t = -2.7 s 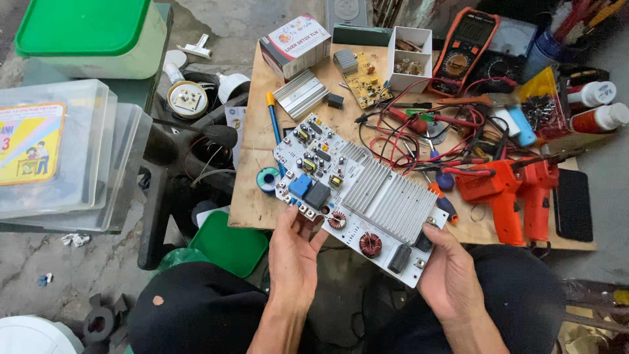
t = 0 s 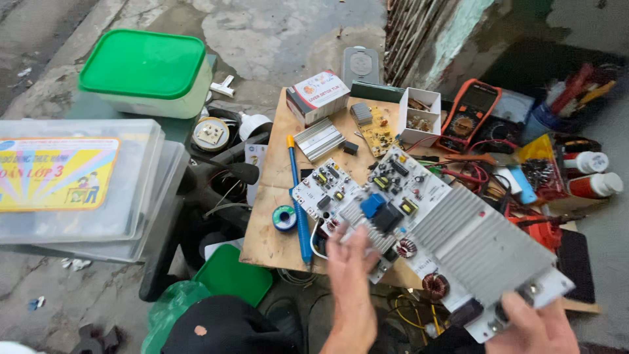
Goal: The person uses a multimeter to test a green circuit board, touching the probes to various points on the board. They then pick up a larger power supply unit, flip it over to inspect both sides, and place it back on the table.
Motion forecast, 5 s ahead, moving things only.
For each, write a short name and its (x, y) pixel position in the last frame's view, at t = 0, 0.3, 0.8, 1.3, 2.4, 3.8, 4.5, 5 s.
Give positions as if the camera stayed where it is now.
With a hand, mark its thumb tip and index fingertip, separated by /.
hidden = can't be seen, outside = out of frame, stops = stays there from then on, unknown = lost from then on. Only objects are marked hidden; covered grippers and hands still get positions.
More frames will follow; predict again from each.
white power supply circuit board with large heatsink: hidden (373, 222) (353, 216) stops
small black rectangular capacitor: (350, 148) (350, 148) (350, 148) (350, 148) (355, 149) hidden (275, 233) (277, 225)
left hand: (359, 234)/(349, 227) (319, 215)/(315, 213) (316, 211)/(302, 209) (305, 215)/(295, 202) (345, 157)/(344, 156) (285, 189)/(278, 169) (286, 239)/(280, 222) (287, 231)/(281, 221)

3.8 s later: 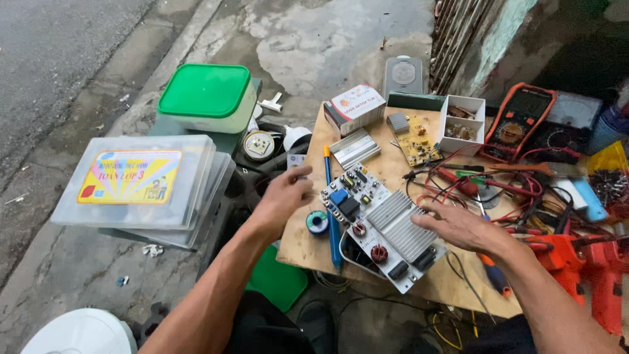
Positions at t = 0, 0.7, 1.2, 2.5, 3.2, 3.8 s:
small black rectangular capacitor: hidden (308, 236) (310, 230) (317, 223) stops
small aluminum heatsink: (355, 148) (355, 148) (355, 148) (373, 153) (376, 161) (376, 162)
left hand: (312, 195)/(308, 177) (318, 243)/(313, 227) (320, 236)/(314, 226) (363, 175)/(356, 153) (354, 177)/(370, 148) (356, 181)/(373, 149)
right hand: (416, 220)/(415, 217) (410, 231)/(422, 214) (412, 230)/(414, 228) (414, 197)/(429, 198) (422, 200)/(435, 196) (419, 201)/(434, 196)

